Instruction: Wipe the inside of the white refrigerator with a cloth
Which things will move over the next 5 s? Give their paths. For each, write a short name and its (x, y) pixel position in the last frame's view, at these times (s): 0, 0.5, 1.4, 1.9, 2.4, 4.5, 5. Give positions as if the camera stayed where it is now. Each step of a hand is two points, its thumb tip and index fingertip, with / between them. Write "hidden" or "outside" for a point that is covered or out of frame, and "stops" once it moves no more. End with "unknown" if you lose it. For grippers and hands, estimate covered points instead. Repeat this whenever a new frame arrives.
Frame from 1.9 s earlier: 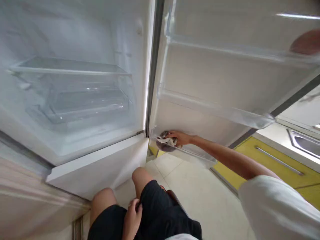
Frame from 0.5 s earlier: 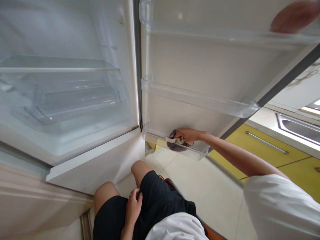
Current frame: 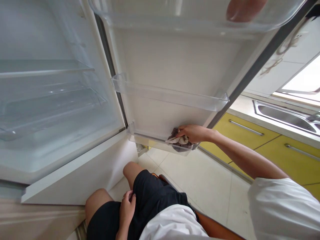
grey-brown and cream cloth: (180, 140) (213, 154) hidden hidden (123, 160) (126, 124) (146, 113)
white refrigerator door with clear shelves: (173, 67) (173, 67) (177, 69) (175, 75) (165, 80) (185, 67) (183, 70)
left hand: (133, 194)/(133, 192) (147, 180)/(144, 172) (175, 152)/(177, 137) (176, 152)/(177, 138) (101, 181)/(103, 174) (128, 131)/(121, 126) (154, 120)/(146, 116)
right hand: (190, 137)/(175, 140) (227, 154)/(208, 144) unknown

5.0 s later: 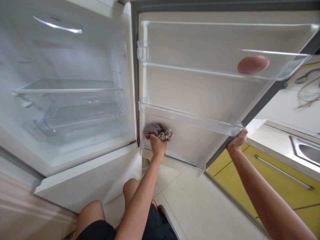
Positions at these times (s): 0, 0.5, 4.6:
grey-brown and cream cloth: (158, 132) (186, 153) (150, 140)
white refrigerator door with clear shelves: (200, 97) (192, 97) (206, 102)
left hand: (164, 140)/(157, 135) (189, 162)/(186, 157) unknown
right hand: (245, 130)/(238, 129) (247, 126)/(236, 130) (160, 158)/(156, 129)

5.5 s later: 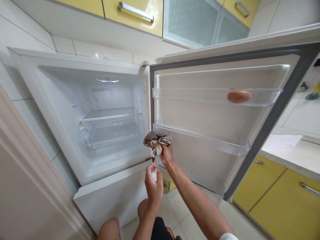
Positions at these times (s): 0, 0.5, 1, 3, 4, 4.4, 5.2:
grey-brown and cream cloth: (157, 141) (226, 165) (257, 143) hidden (182, 116) (169, 113) (246, 127)
white refrigerator door with clear shelves: (210, 123) (202, 124) (201, 123) (206, 129) (200, 130) stops
left hand: (156, 171)/(155, 165) (166, 176)/(169, 168) (172, 171)/(172, 169) (167, 173)/(171, 175) (171, 171)/(172, 171) stops
right hand: (158, 142)/(161, 139) (227, 163)/(229, 162) (245, 155)/(262, 136) unknown

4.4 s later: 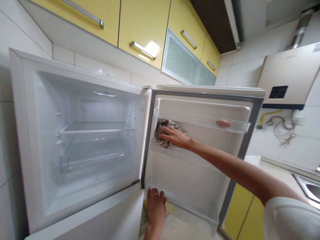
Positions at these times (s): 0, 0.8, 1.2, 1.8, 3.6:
grey-brown and cream cloth: (167, 132) (235, 148) (256, 173) (192, 164) (239, 146)
white refrigerator door with clear shelves: (195, 150) (193, 149) (193, 147) (223, 156) (190, 151)
left hand: (161, 197)/(163, 196) (163, 197)/(164, 196) (164, 198)/(167, 190) (206, 184)/(177, 155) (233, 138)/(232, 138)
right hand: (165, 137)/(159, 136) (238, 151)/(236, 139) (257, 174)/(261, 156) (194, 193)/(195, 167) (262, 120)/(246, 120)

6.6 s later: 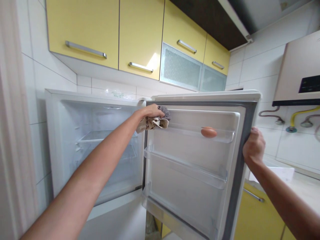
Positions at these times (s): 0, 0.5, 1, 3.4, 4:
grey-brown and cream cloth: (157, 119) (175, 119) (192, 119) (58, 229) (63, 206)
white refrigerator door with clear shelves: (190, 161) (192, 162) (192, 161) (141, 156) (141, 156)

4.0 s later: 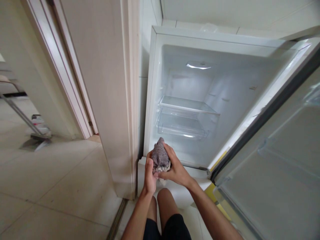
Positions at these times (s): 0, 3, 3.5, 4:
grey-brown and cream cloth: (161, 159) hidden hidden (195, 145)
left hand: (151, 158)/(157, 151) (151, 132)/(144, 134) (151, 131)/(144, 134) (150, 131)/(144, 131)

